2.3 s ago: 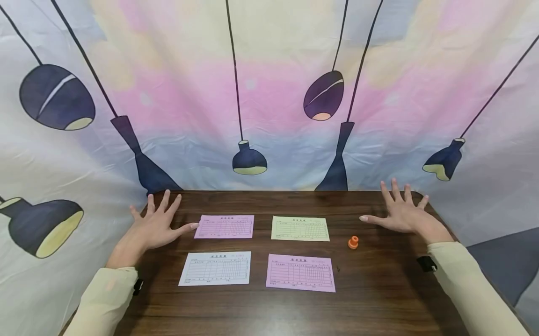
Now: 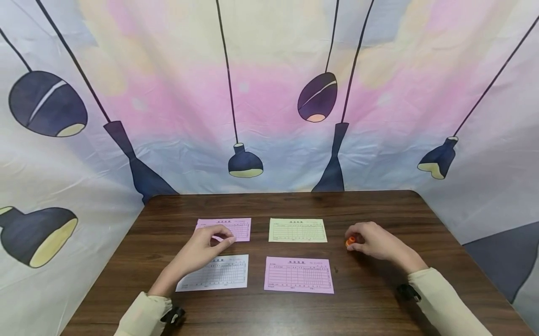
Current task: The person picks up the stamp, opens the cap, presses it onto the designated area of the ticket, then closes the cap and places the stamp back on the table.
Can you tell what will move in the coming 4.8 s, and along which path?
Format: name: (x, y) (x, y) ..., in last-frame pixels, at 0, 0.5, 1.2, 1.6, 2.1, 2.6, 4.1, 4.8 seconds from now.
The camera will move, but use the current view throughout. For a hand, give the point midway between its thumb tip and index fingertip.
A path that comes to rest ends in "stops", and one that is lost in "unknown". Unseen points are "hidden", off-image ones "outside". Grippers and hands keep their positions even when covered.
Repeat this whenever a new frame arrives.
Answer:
small orange stamp: (351, 241) (350, 240) (333, 233) (315, 236) (298, 238) (290, 236) (284, 240) (285, 243)
round orange stamp cap: (349, 245) (346, 244) (328, 234) (308, 237) (291, 238) (282, 236) (276, 240) (278, 242)
left hand: (227, 241) (238, 243) (252, 243) (262, 245) (274, 244) (274, 240) (273, 241) (275, 245)
right hand: (341, 245) (341, 244) (326, 237) (309, 240) (291, 244) (283, 240) (276, 244) (278, 246)

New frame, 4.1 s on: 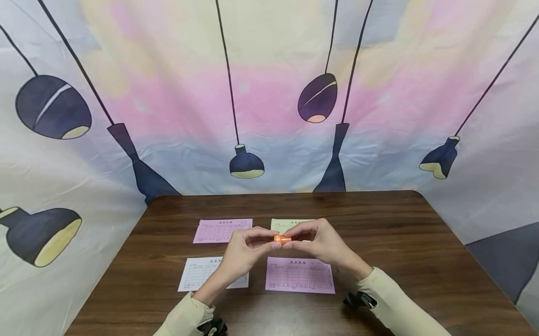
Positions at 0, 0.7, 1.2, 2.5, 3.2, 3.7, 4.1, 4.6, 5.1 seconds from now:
small orange stamp: (285, 240) (286, 242) (288, 242) (331, 224) (356, 207) (367, 204) (375, 200) (384, 198) (382, 198)
round orange stamp cap: (277, 240) (279, 242) (275, 240) (284, 235) (301, 237) (319, 237) (327, 242) (337, 242) (342, 245)
left hand: (274, 241) (276, 245) (272, 243) (282, 238) (300, 240) (317, 239) (328, 246) (338, 245) (341, 248)
right hand: (276, 244) (278, 245) (281, 245) (325, 227) (352, 210) (363, 207) (373, 203) (383, 201) (381, 201)

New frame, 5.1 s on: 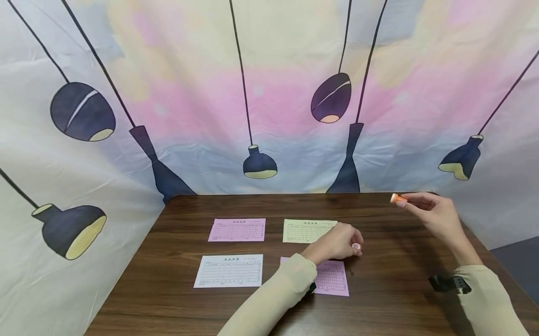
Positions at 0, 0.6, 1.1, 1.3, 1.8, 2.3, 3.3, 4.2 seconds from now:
left hand: (355, 250) (360, 255) (363, 254) (364, 255) (363, 254) (362, 254) (355, 246) (310, 241)

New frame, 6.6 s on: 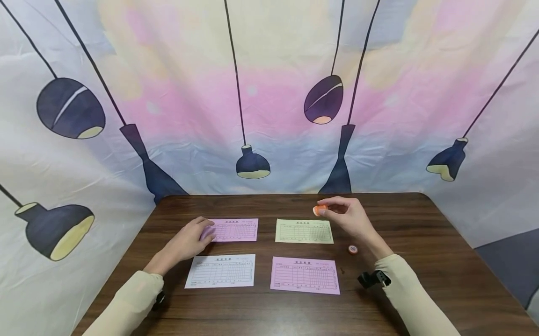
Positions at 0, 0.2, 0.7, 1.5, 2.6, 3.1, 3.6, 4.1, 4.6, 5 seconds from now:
small orange stamp: (319, 210) (316, 212) (305, 213) (285, 212) (257, 209) (249, 212) (246, 216) (246, 220) (247, 224) (247, 228)
right hand: (312, 208) (307, 210) (297, 212) (277, 212) (247, 209) (239, 213) (234, 217) (236, 221) (237, 227) (237, 230)

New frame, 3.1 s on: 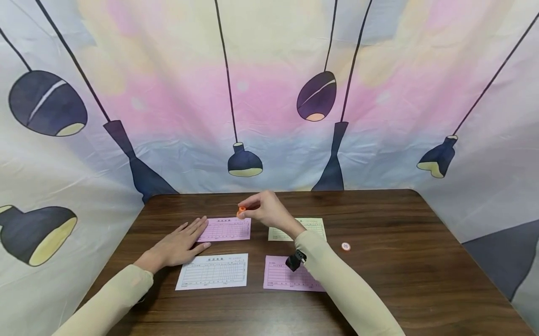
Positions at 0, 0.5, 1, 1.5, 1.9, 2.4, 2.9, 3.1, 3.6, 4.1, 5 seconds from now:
small orange stamp: (241, 212) (238, 215) (239, 219) (239, 224) (240, 228) stops
right hand: (231, 213) (226, 217) (228, 220) (229, 227) (229, 230) (230, 232) stops

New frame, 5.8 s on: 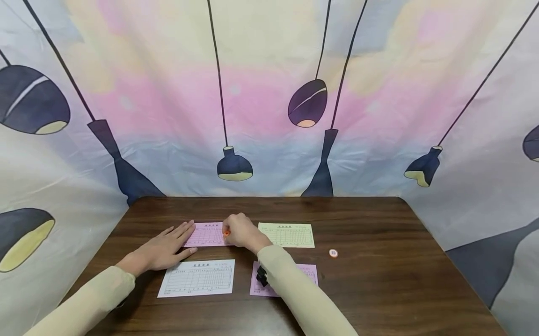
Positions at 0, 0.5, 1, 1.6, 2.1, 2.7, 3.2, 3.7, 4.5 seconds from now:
small orange stamp: (227, 234) (227, 231) (242, 223) (259, 223) (273, 220) (287, 225) (301, 228) (311, 230) (310, 230)
right hand: (218, 239) (216, 235) (228, 227) (247, 226) (260, 224) (275, 228) (288, 230) (299, 232) (299, 231)

